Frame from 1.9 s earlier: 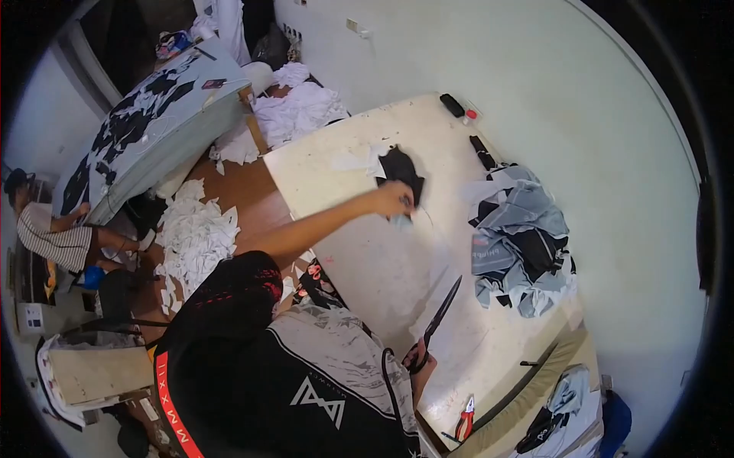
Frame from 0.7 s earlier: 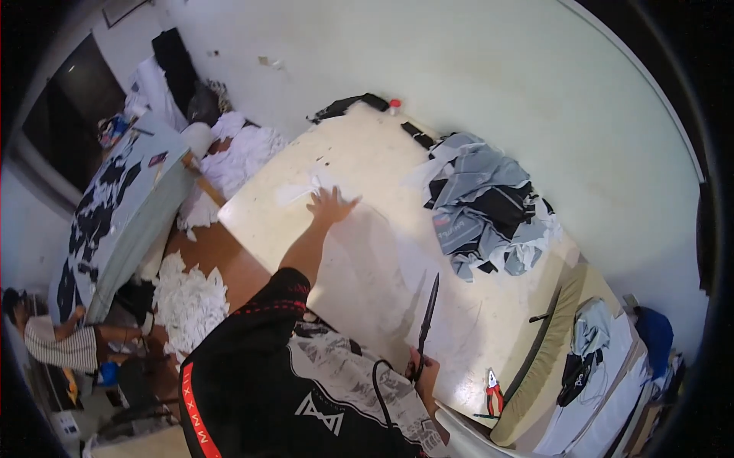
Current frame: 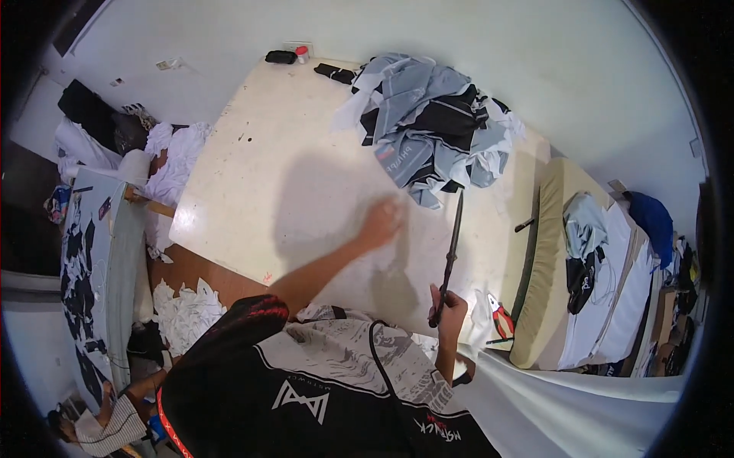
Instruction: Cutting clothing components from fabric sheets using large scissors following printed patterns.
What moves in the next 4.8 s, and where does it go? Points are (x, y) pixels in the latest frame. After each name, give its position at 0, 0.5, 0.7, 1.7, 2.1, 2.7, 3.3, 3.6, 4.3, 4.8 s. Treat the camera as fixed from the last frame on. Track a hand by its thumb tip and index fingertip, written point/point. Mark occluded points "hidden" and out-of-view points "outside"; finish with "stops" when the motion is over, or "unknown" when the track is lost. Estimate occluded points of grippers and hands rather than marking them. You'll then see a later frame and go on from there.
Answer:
large black scissors: (448, 266) (439, 286) (452, 277) (438, 331) (438, 331) (438, 331) (438, 331) (438, 331) (443, 291) (397, 310)
black sleeve panel with tiger logo: hidden (399, 102) (399, 96) (328, 214) (247, 194) (225, 244) (295, 188) (295, 207) (292, 213) (302, 222)
left hand: (399, 226)/(401, 211) (374, 139)/(372, 132) (379, 114)/(378, 111) (228, 98)/(210, 114) (182, 162)/(186, 158) (157, 179)/(162, 176) (227, 233)/(227, 226) (258, 256)/(246, 244) (310, 252)/(294, 230) (258, 250)/(237, 237)
right hand: (432, 288)/(434, 305) (423, 309)/(430, 313) (433, 308)/(447, 303) (397, 177)/(393, 168) (382, 169)/(384, 159) (278, 214)/(283, 205) (369, 219)/(365, 212) (406, 258)/(415, 245) (444, 315)/(450, 312) (419, 331)/(417, 348)

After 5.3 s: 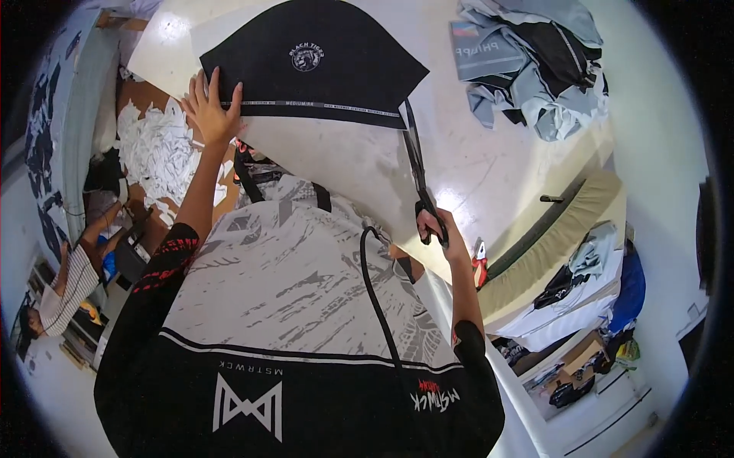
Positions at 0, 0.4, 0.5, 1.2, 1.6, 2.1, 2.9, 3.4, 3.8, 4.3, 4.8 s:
large black scissors: (420, 181) (423, 184) (422, 183) (421, 187) (419, 192) (416, 191) (412, 183) (408, 180) (410, 170) (411, 154) (417, 146)
black sleeve panel with tiger logo: (310, 63) (310, 68) (309, 67) (309, 68) (309, 69) (312, 90) (317, 97) (315, 98) stops
left hand: (240, 86)/(219, 68) (240, 89)/(217, 70) (239, 89)/(217, 70) (240, 87)/(220, 70) (240, 88)/(219, 70) (253, 138)/(241, 117) (287, 120)/(272, 86) (293, 126)/(275, 91) unknown
right hand: (420, 212)/(424, 223) (416, 212)/(423, 222) (416, 212)/(422, 223) (411, 221)/(422, 233) (410, 221)/(423, 235) (399, 221)/(406, 232) (386, 201)/(391, 217) (381, 196)/(384, 214) (382, 185)/(381, 201) (385, 171)/(384, 190) (387, 160)/(387, 180)

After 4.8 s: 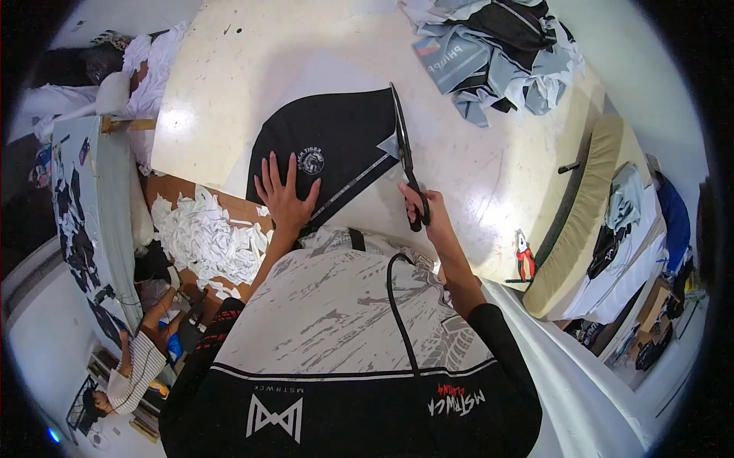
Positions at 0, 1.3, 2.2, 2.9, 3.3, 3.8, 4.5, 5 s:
large black scissors: (407, 163) (438, 233) (400, 202) (403, 206) (396, 198) (388, 190) (384, 179) (387, 166)
black sleeve panel with tiger logo: (319, 153) (302, 122) (297, 120) (304, 118) stops
left hand: (316, 181)/(294, 155) (293, 137)/(261, 114) (313, 173)/(290, 145) (320, 171)/(298, 143) (321, 170)/(301, 143) stops
right hand: (403, 185)/(409, 204) (438, 260)/(443, 273) (404, 233)/(415, 248) (405, 236)/(416, 253) (396, 228)/(405, 245) (385, 222)/(394, 240) (378, 208)/(386, 227) (383, 195)/(391, 215)

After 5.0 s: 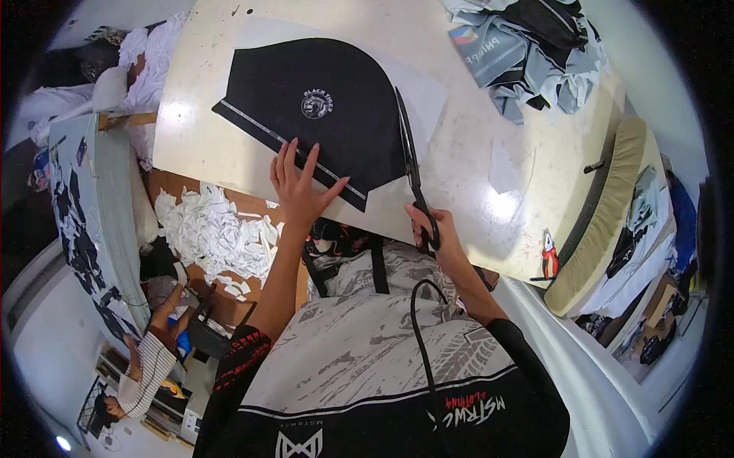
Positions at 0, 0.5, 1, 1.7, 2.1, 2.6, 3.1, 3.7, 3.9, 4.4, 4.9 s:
large black scissors: (413, 172) (416, 156) (417, 139) (404, 101) (407, 87) (396, 71) (385, 56) (370, 45) (372, 42) (351, 36) (326, 37)
black sleeve panel with tiger logo: (319, 110) (312, 112) (306, 113) (301, 111) (298, 110) stops
right hand: (409, 205)/(416, 226) (415, 194)/(431, 214) (423, 176)/(442, 196) (420, 135)/(444, 150) (428, 121)/(450, 130) (423, 98)/(451, 108) (415, 77)/(443, 81) (406, 61)/(429, 54) (411, 57)/(433, 49) (388, 45)/(413, 36) (359, 43)/(387, 36)

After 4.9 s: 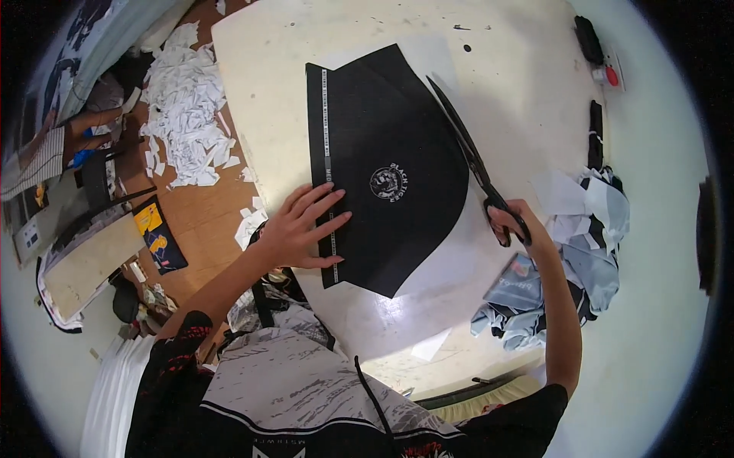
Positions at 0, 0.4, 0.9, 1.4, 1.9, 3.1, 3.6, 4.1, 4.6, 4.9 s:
large black scissors: (478, 168) (467, 156) (454, 147) (438, 130) (459, 92) (386, 354) (372, 357) (382, 349) (415, 316) (420, 313)
black sleeve panel with tiger logo: (388, 177) (386, 177) (386, 175) (383, 173) (382, 174) (410, 219) (398, 261) (361, 205) stops
left hand: (340, 256)/(348, 216) (316, 168)/(315, 112) (306, 133)/(323, 77) (309, 134)/(320, 78) (309, 135)/(317, 78) (421, 263)/(451, 223) (330, 252)/(368, 231) (318, 155)/(334, 119) (323, 144)/(344, 104) (323, 143)/(348, 103)
right hand: (486, 211)/(502, 230) (472, 200)/(492, 218) (458, 186)/(481, 211) (440, 169)/(461, 200) (453, 146)/(470, 170) (358, 371)/(364, 371) (348, 374)/(344, 382) (373, 371)/(361, 378) (404, 345)/(392, 354) (403, 343)/(401, 354)

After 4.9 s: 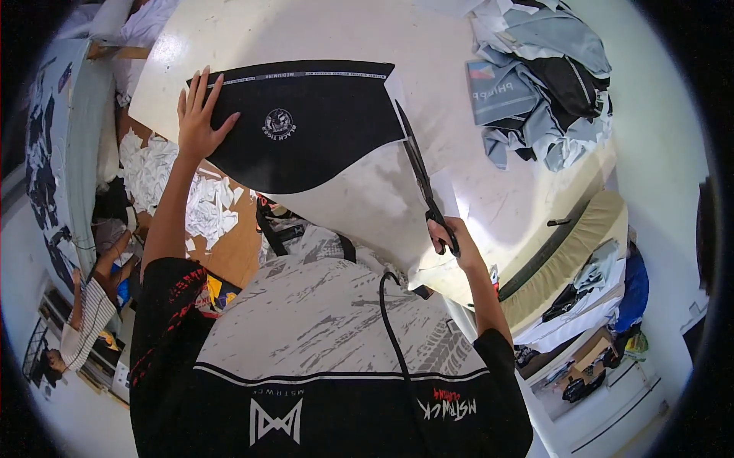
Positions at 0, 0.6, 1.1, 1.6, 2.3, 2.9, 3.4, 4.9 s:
large black scissors: (423, 183) (423, 187) (421, 179) (421, 178) (412, 164) (406, 158) (400, 147) (380, 130)
black sleeve panel with tiger logo: (287, 124) (285, 123) (285, 125) hidden hidden (285, 125) hidden (312, 144)
right hand: (427, 223)/(437, 237) (424, 225)/(435, 241) (426, 215)/(434, 233) (422, 216)/(436, 233) (413, 196)/(428, 217) (410, 194)/(419, 217) (398, 179)/(407, 202) (374, 156)/(380, 188)

